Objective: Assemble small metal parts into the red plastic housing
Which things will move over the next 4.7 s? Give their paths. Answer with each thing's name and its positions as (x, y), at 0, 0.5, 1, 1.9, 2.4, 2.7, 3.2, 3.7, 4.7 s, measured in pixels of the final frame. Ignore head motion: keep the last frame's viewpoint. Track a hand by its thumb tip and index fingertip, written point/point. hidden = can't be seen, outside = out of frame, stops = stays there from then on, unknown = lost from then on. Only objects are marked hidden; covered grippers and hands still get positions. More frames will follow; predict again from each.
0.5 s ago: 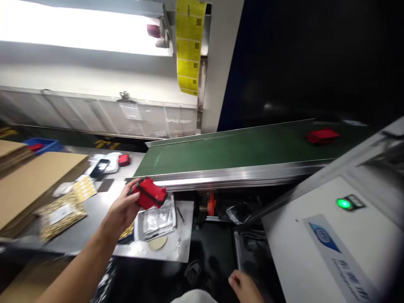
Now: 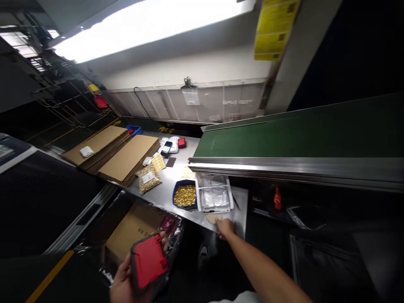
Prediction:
red and black plastic housing: (149, 262) (143, 232) (144, 242) (162, 260) (153, 250) (155, 247) (170, 230) (185, 228) (176, 240)
round beige pad: (213, 218) (193, 218) (145, 208) (35, 234) (67, 223) (68, 218) (170, 207) (192, 202) (205, 216)
left hand: (139, 252)/(152, 235) (132, 220)/(148, 212) (130, 226)/(147, 212) (159, 231)/(169, 230) (146, 225)/(161, 220) (147, 223)/(160, 219) (151, 233)/(151, 210) (190, 247)/(168, 219) (157, 230)/(184, 220)
right hand: (216, 218)/(219, 228) (212, 220)/(215, 230) (187, 221)/(191, 221) (174, 263)/(170, 255) (176, 238)/(173, 234) (162, 249)/(162, 245) (193, 203)/(191, 207) (208, 200)/(199, 203) (208, 214)/(208, 223)

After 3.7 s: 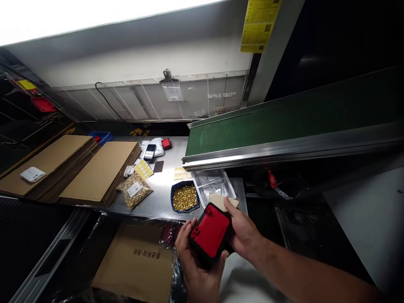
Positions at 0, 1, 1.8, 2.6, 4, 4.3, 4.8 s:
red and black plastic housing: (210, 233) (206, 250) (182, 264) (186, 238) (193, 269) (196, 271) (208, 282)
round beige pad: (223, 202) (220, 213) (213, 213) hidden (213, 213) stops
metal nail clippers: (236, 216) (236, 216) (236, 216) hidden (236, 214) (239, 215) (232, 207)
left hand: (225, 252)/(189, 229) (183, 246)/(204, 224) (157, 255)/(188, 239) (193, 263)/(182, 214) (207, 281)/(186, 246) (211, 281)/(188, 246) (217, 286)/(203, 246)
right hand: (224, 197)/(213, 202) (216, 211)/(218, 220) (214, 216)/(216, 225) (197, 247)/(194, 219) (234, 215)/(238, 215) (237, 219)/(239, 218) (227, 211)/(228, 204)

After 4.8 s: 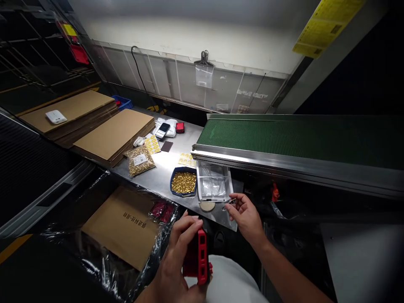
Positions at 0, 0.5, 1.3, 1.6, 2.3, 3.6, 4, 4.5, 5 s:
red and black plastic housing: (198, 256) (196, 269) (192, 280) (192, 283) (190, 282) (193, 270) (194, 266) (194, 261) (195, 256)
metal nail clippers: (231, 203) (224, 239) (219, 252) (219, 254) (218, 250) (217, 238) (215, 238) (220, 228) (214, 231)
left hand: (203, 263)/(202, 224) (193, 274)/(201, 235) (188, 286)/(198, 246) (188, 287)/(198, 248) (190, 288)/(197, 247) (184, 288)/(200, 237) (187, 284)/(200, 233) (187, 280)/(200, 228) (190, 271)/(201, 225)
right hand: (227, 204)/(228, 199) (224, 250)/(224, 233) (218, 262)/(218, 246) (218, 264)/(217, 249) (217, 263)/(216, 248) (220, 246)/(216, 236) (217, 247)/(212, 236) (221, 238)/(218, 227) (217, 238)/(211, 227)

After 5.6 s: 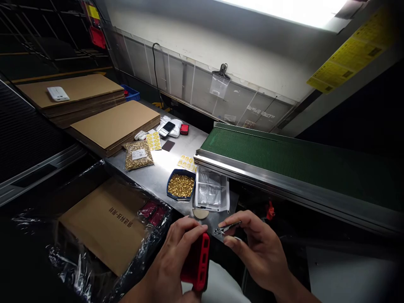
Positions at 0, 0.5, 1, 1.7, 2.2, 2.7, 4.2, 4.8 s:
red and black plastic housing: (198, 261) (194, 245) (192, 248) (188, 252) (180, 256) hidden (189, 263) (193, 271)
metal nail clippers: (227, 230) (225, 229) (217, 242) (224, 214) (225, 233) (226, 234) (192, 233) (192, 240)
left hand: (189, 279)/(207, 230) (203, 270)/(199, 220) (205, 255)/(197, 221) (193, 259)/(187, 222) (167, 244)/(179, 236) unknown
right hand: (227, 241)/(228, 226) (225, 236)/(225, 222) (219, 255)/(221, 235) (223, 213)/(225, 209) (225, 234)/(225, 232) (226, 234)/(226, 233) (195, 240)/(190, 232) (198, 243)/(190, 237)

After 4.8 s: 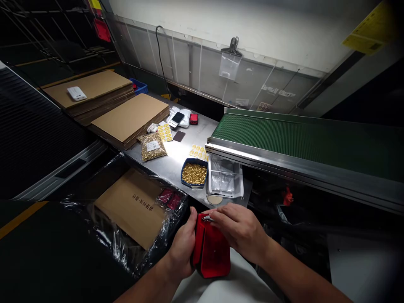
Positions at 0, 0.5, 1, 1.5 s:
red and black plastic housing: (211, 246) (210, 240) (224, 229) (220, 228)
metal nail clippers: (209, 220) (218, 252) (232, 199) (229, 197)
left hand: (200, 208)/(220, 219) (198, 208)/(217, 211) (207, 227)/(210, 209) (222, 233)/(212, 212)
right hand: (216, 222)/(207, 216) (227, 264)/(220, 250) (238, 194)/(228, 203) (236, 192)/(227, 205)

